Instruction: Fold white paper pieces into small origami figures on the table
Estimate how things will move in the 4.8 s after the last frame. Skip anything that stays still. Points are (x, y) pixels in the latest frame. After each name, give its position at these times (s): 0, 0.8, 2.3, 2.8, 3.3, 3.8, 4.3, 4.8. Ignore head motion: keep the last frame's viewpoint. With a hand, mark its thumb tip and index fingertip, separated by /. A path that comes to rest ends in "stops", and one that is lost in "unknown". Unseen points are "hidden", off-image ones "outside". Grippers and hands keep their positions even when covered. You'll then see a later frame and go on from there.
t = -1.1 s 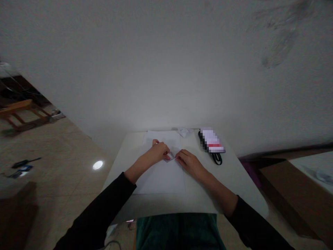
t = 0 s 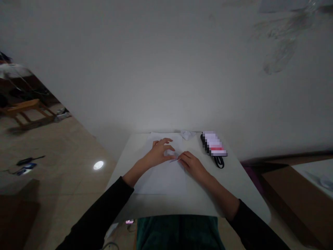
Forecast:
left hand: (175, 158)/(175, 153) (172, 159)/(174, 152) (179, 166)/(181, 153) (178, 164)/(180, 152) (177, 163)/(177, 151) stops
right hand: (180, 161)/(177, 161) (182, 160)/(178, 160) (176, 154)/(173, 158) (176, 156)/(175, 158) (178, 156)/(178, 158) (180, 157)/(177, 160) (173, 156)/(170, 157) (172, 157)/(172, 158)

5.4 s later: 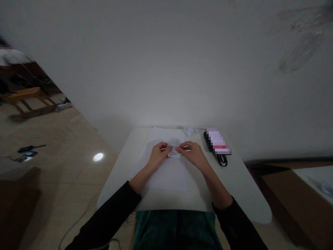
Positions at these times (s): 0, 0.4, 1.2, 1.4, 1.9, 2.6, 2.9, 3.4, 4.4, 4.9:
left hand: (173, 148)/(170, 148) (174, 147)/(171, 145) (174, 146)/(173, 150) (170, 143)/(175, 146) (174, 149)/(176, 145) (172, 149)/(178, 146) (175, 150)/(179, 147) (178, 152)/(179, 146) (172, 148)/(175, 142) unknown
right hand: (176, 150)/(178, 149) (176, 148)/(176, 152) (172, 155)/(170, 153) (173, 153)/(173, 154) (176, 151)/(174, 152) (175, 151)/(171, 150) (176, 150)/(173, 150) (177, 152)/(174, 149) (173, 148)/(174, 150) (170, 151)/(173, 155)

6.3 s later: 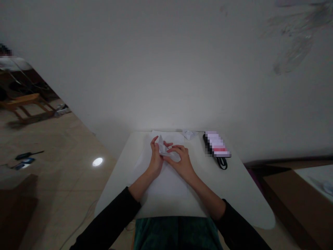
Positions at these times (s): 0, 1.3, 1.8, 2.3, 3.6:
white origami figure: (162, 147) (175, 154) stops
right hand: (166, 156)/(167, 152) (192, 149)/(187, 148) (188, 150)/(184, 150) (188, 156)/(183, 158) (193, 152)/(185, 149)

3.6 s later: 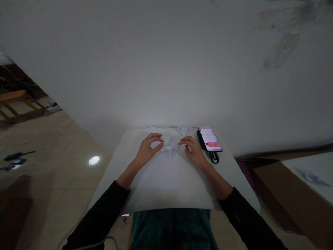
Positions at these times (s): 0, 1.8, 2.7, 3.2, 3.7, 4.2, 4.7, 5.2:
white origami figure: (170, 148) (167, 150) (170, 140) (171, 127) stops
stack of large white paper sheets: (157, 160) hidden (150, 163) (142, 164) (145, 164) (136, 165) (136, 163) (136, 161)
right hand: (187, 147)/(179, 145) (177, 150)/(172, 150) (176, 149)/(174, 149) (177, 132)/(175, 132) (166, 154)/(168, 148) (157, 148)/(156, 144) (158, 184)/(156, 165) (161, 186)/(157, 169)

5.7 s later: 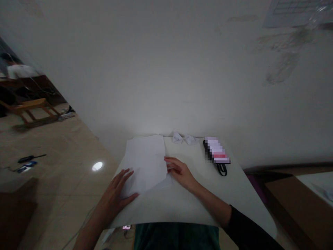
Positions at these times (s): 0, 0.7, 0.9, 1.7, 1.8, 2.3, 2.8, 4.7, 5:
white origami figure: (177, 138) (177, 138) (177, 138) (177, 138) (177, 138) (177, 138) hidden (185, 135) (188, 135)
small white paper sheets: hidden hidden hidden hidden hidden (159, 165) (169, 149) (227, 152) (225, 151)
left hand: (135, 193)/(133, 173) (136, 180)/(139, 172) (142, 185)/(145, 168) (150, 179)/(151, 162) (151, 180)/(152, 163) (151, 161)/(149, 168) (158, 141)/(161, 143) (187, 139)/(180, 131) (188, 138)/(182, 130)
right hand: (170, 170)/(164, 162) (169, 164)/(168, 169) (169, 166)/(166, 166) (169, 167)/(167, 167) (168, 169)/(167, 168) (170, 157)/(174, 146) (181, 155)/(174, 152) (236, 154)/(227, 152) (234, 154)/(226, 151)

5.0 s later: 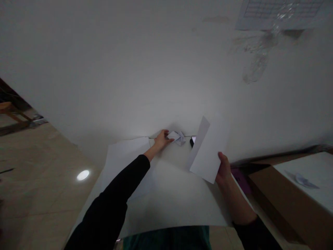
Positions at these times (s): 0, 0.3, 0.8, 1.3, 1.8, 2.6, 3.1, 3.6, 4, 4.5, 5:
white origami figure: (174, 136) (176, 136) (176, 139) (176, 142) (165, 142) stops
white origami figure: (181, 141) (181, 141) (181, 145) (180, 149) (182, 159) (182, 159) (187, 151) hidden hidden hidden hidden
small white paper sheets: (209, 150) (209, 149) (209, 147) (210, 147) (211, 146) (215, 145) (217, 145) (185, 152) (175, 154) (191, 148) (188, 149)
right hand: (217, 152)/(210, 151) (217, 151)/(211, 150) (218, 151)/(212, 148) (219, 151)/(213, 148) (220, 150)/(214, 148) (224, 149)/(219, 147) (227, 150)/(220, 148) (189, 161)/(192, 152) (176, 162)/(186, 146) (190, 157)/(197, 150) (184, 160)/(192, 153)

